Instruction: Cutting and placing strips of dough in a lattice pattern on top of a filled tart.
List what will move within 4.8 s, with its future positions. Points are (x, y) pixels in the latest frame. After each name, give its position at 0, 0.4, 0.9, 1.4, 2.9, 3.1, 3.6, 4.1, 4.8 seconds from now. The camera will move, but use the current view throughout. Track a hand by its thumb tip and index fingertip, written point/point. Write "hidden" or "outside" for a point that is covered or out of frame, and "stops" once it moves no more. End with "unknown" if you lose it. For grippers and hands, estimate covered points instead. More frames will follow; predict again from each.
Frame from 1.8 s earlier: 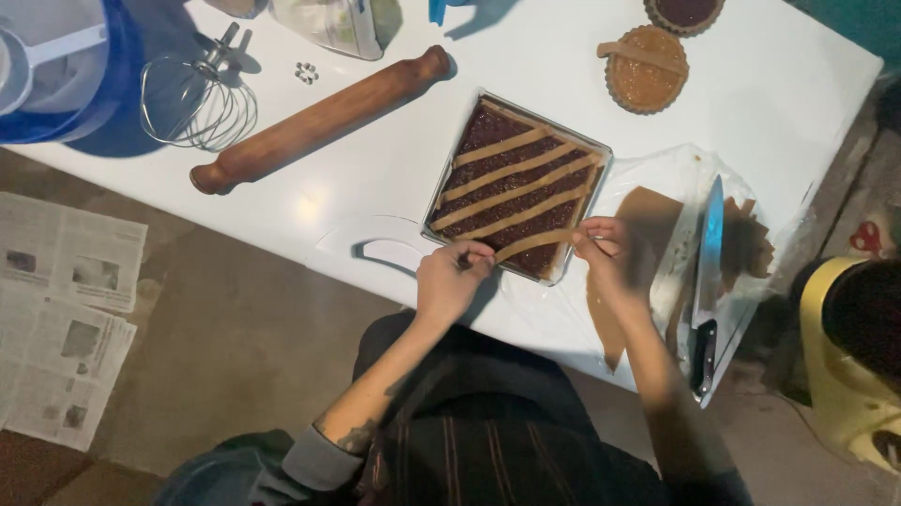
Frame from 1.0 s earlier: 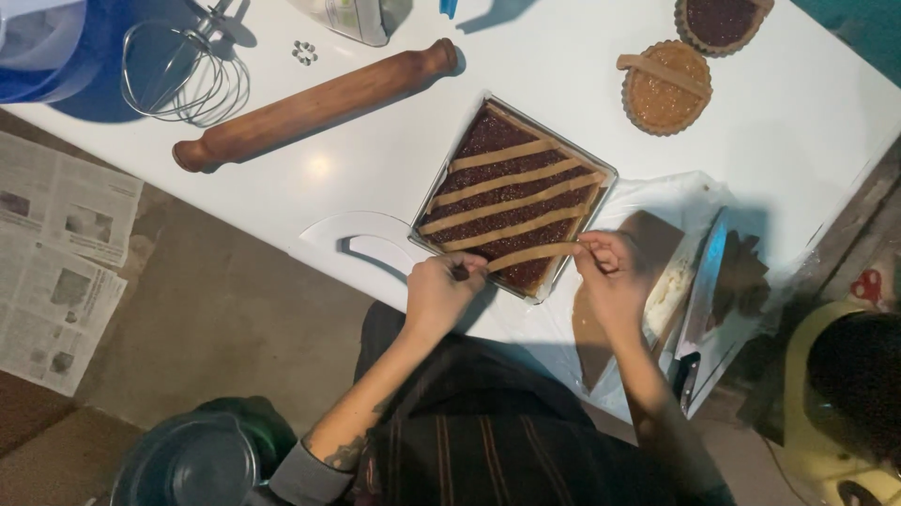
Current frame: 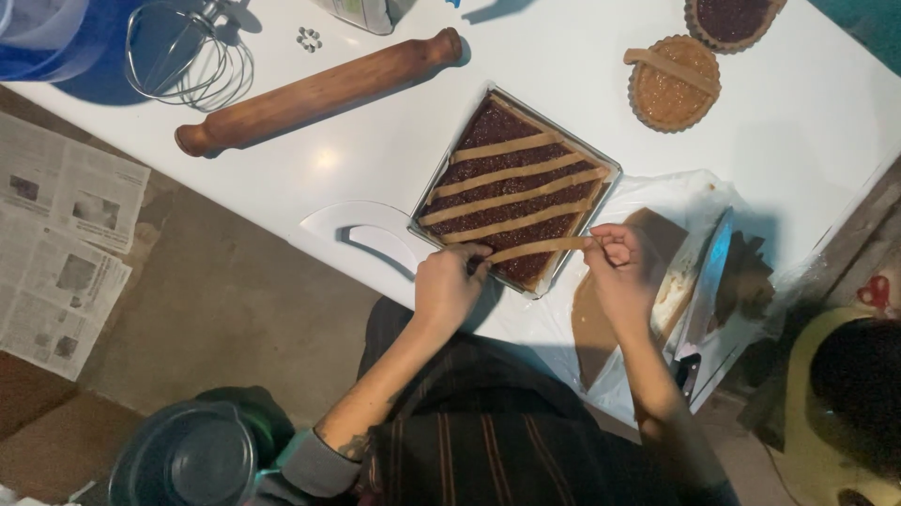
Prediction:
large kitchen knife with black handle: (701, 311) (701, 311) (701, 311) (701, 311) (701, 311) (701, 311) (676, 318) (690, 344) (612, 347)
short strip of brown dough: (538, 246) (538, 246) (540, 247) (541, 248) (633, 326) (648, 330) (647, 337) (628, 338) (640, 334)
left hand: (486, 264)/(487, 251) (489, 265)/(488, 251) (489, 264)/(488, 251) (491, 266)/(490, 253) (605, 374)/(597, 358) (611, 378)/(601, 364) (588, 389)/(585, 376) (684, 306)/(695, 299) (690, 303)/(700, 295)
right hand: (588, 241)/(595, 233) (590, 241)/(597, 233) (591, 241)/(598, 233) (591, 242)/(600, 233) (674, 308)/(676, 295) (715, 317)/(717, 302) (673, 382)/(702, 381) (679, 414)/(707, 415) (600, 414)/(643, 394)

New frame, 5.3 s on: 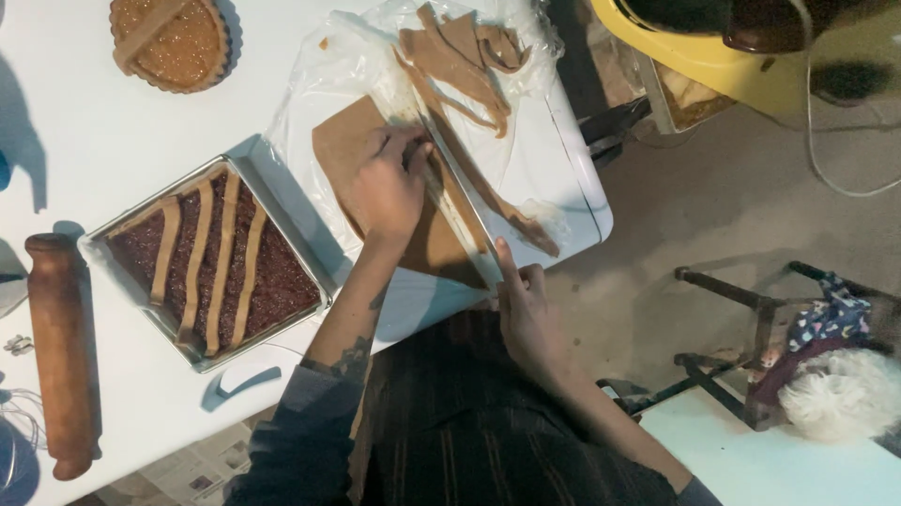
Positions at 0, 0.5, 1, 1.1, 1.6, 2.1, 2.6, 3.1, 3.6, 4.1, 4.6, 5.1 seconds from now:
large kitchen knife with black handle: (476, 221) (474, 216) (474, 212) (474, 211) (473, 211) (485, 221) (479, 217) (487, 221) (513, 211) (513, 169) (499, 171) (499, 171)
short strip of brown dough: (459, 204) (460, 204) (459, 202) (459, 202) (461, 200) (459, 207) (462, 205) (462, 209) (465, 209) (467, 228) (452, 286) (390, 304)
left hand: (427, 147)/(420, 132) (426, 146)/(418, 130) (427, 148)/(417, 131) (427, 147)/(418, 130) (420, 149)/(414, 126) (424, 152)/(418, 142) (429, 156)/(419, 136) (431, 155)/(421, 147) (432, 156)/(421, 148) (443, 196)/(432, 187) (443, 301)/(434, 289) (311, 364)/(306, 348)
right hand: (503, 291)/(507, 240) (503, 291)/(504, 239) (502, 290)/(506, 233) (505, 288)/(503, 232) (503, 288)/(500, 231) (509, 278)/(512, 228) (515, 289)/(506, 233) (512, 279)/(518, 231) (536, 265)/(528, 242) (540, 232)/(538, 190) (504, 273)/(495, 238) (435, 301)/(419, 283)

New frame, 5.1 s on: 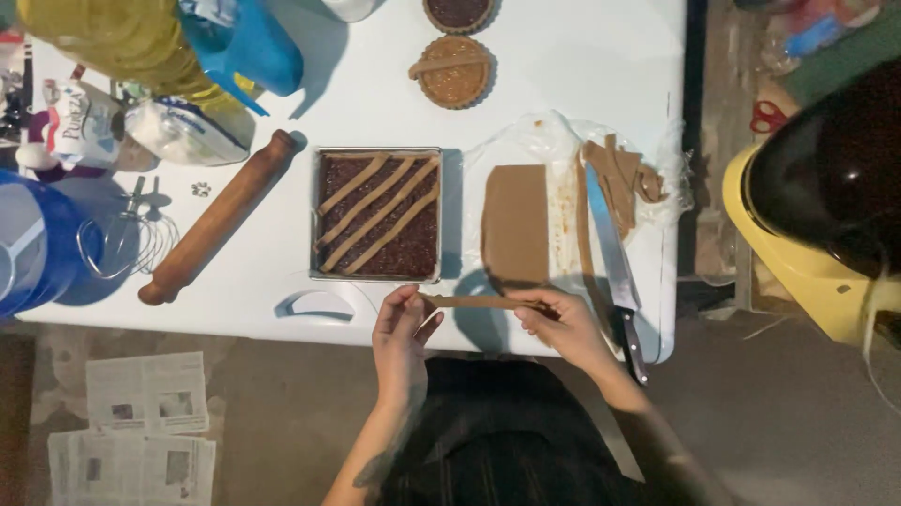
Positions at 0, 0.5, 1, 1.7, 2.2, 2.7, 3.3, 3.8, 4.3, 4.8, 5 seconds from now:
short strip of brown dough: (479, 302) (401, 313) (393, 286) (404, 256) (404, 261) (406, 256) (405, 255) (403, 252) (404, 253) (401, 248) (413, 234)
left hand: (415, 303)/(415, 291) (332, 334)/(333, 325) (330, 324)/(325, 307) (364, 299)/(359, 291) (365, 299)/(359, 290) (367, 298)/(358, 280) (372, 299)/(364, 283) (370, 300)/(358, 273) (375, 298)/(363, 280) (376, 299)/(360, 269) (366, 297)/(349, 270)
right hand: (519, 315)/(510, 299) (444, 306)/(443, 294) (426, 270)/(431, 260) (418, 234)/(417, 222) (414, 242)/(416, 227) (414, 243)/(414, 223) (411, 238)/(411, 223) (411, 232)/(408, 216) (409, 233)/(406, 210) (405, 232)/(400, 196) (407, 224)/(411, 185)

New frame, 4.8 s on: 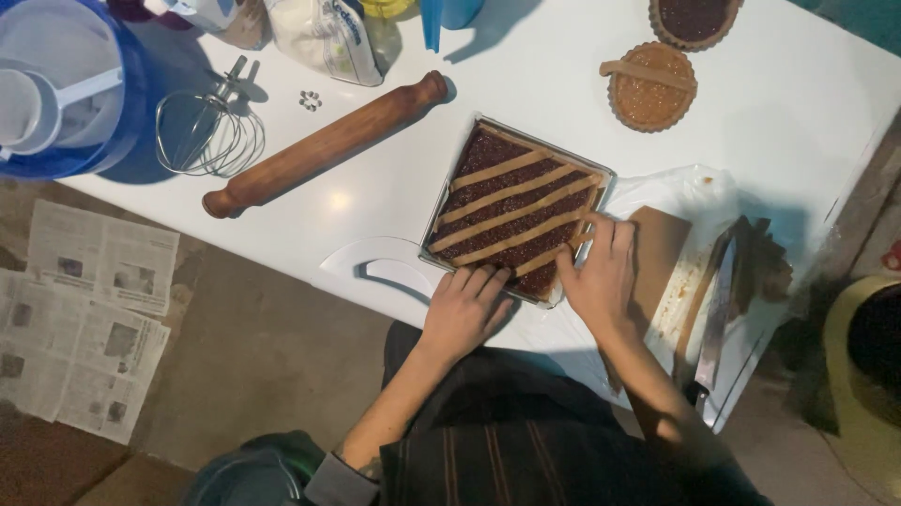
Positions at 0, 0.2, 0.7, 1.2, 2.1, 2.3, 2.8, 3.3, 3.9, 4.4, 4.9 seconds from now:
large kitchen knife with black handle: (712, 333) (712, 333) (712, 333) (717, 344) (721, 341) (743, 349) (750, 372) (692, 381) (726, 419) (718, 401) (718, 396)
short strip of brown dough: (543, 259) (567, 257) stops
left hand: (509, 306)/(506, 270) (506, 304)/(499, 268) (487, 327)/(479, 298) (535, 340)/(533, 312) (556, 367)/(558, 341) (562, 369)/(567, 344) (615, 356)/(617, 334) (741, 304)/(743, 297) (754, 281)/(755, 286) (791, 326)/(774, 335) (768, 351)/(759, 350)
right hand: (565, 250)/(588, 215) (579, 247)/(612, 213) (668, 302)/(714, 278) (700, 390)/(751, 382) (696, 412)/(754, 389) (736, 417)/(777, 401) (787, 437)/(747, 397) (737, 465)/(718, 425) (748, 493)/(729, 455) (746, 477)/(724, 436) (741, 467)/(726, 434)

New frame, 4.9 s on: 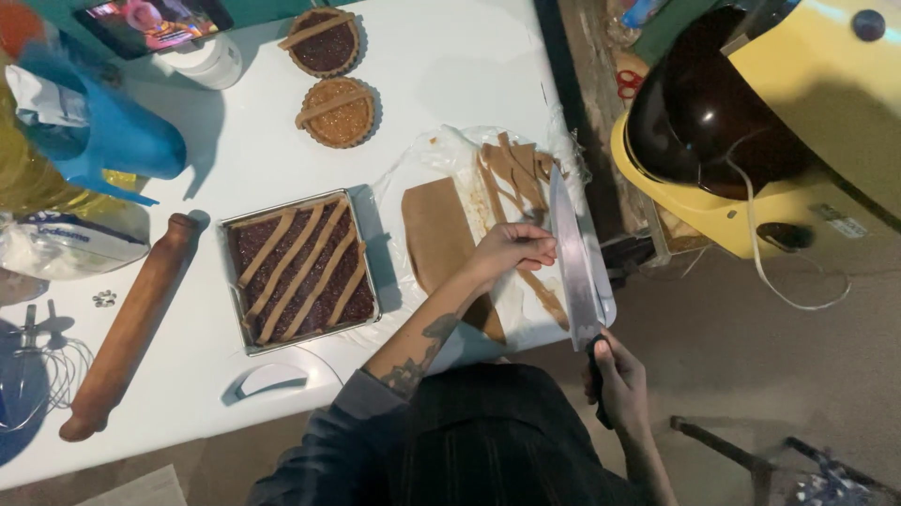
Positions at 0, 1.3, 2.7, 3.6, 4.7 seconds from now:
large kitchen knife with black handle: (580, 295) (560, 289) (429, 327) stops
left hand: (547, 241)/(551, 244) (415, 285)/(407, 254) (302, 396)/(281, 392) (308, 397)/(290, 391) (298, 368)/(278, 350)
right hand: (601, 343)/(590, 323) (578, 326)/(569, 322) (465, 311)/(438, 312) (472, 301)/(437, 315) (454, 307)/(441, 309)

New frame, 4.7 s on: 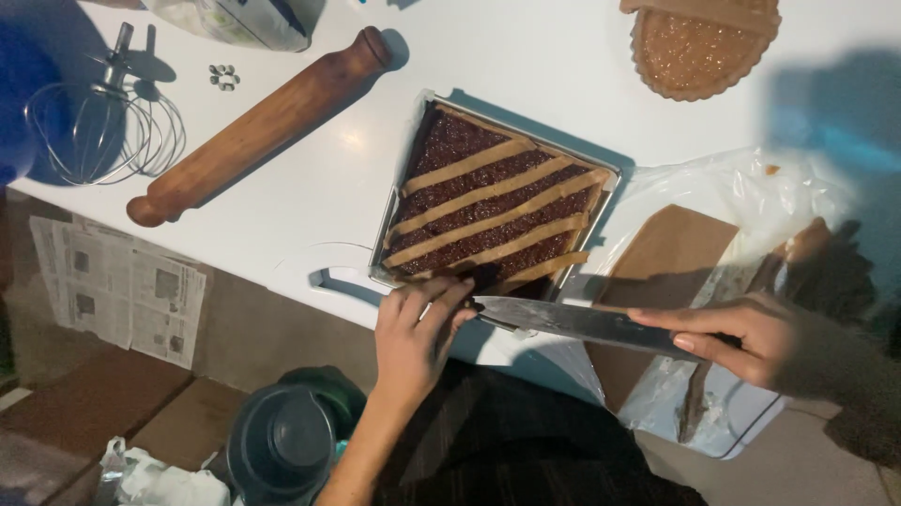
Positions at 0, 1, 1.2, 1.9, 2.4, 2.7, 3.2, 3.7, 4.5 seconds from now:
large kitchen knife with black handle: (619, 329) (852, 353) (697, 328) (533, 310) (532, 311) (532, 301) (543, 303) (702, 323) (809, 383)
left hand: (474, 312)/(466, 282) (680, 316)/(749, 265) (539, 348)/(563, 325) (399, 300)/(381, 279) (399, 300)/(374, 280) (397, 298)/(373, 279) (397, 297)/(390, 276) (560, 297)/(564, 275) (758, 271)/(818, 197)
right hand: (675, 349)/(638, 316) (858, 404)/(882, 354) (745, 373)/(748, 319) (592, 334)/(568, 314) (590, 326)/(559, 311) (581, 319)/(550, 291) (597, 328)/(566, 297) (727, 369)/(715, 323) (786, 428)/(815, 401)

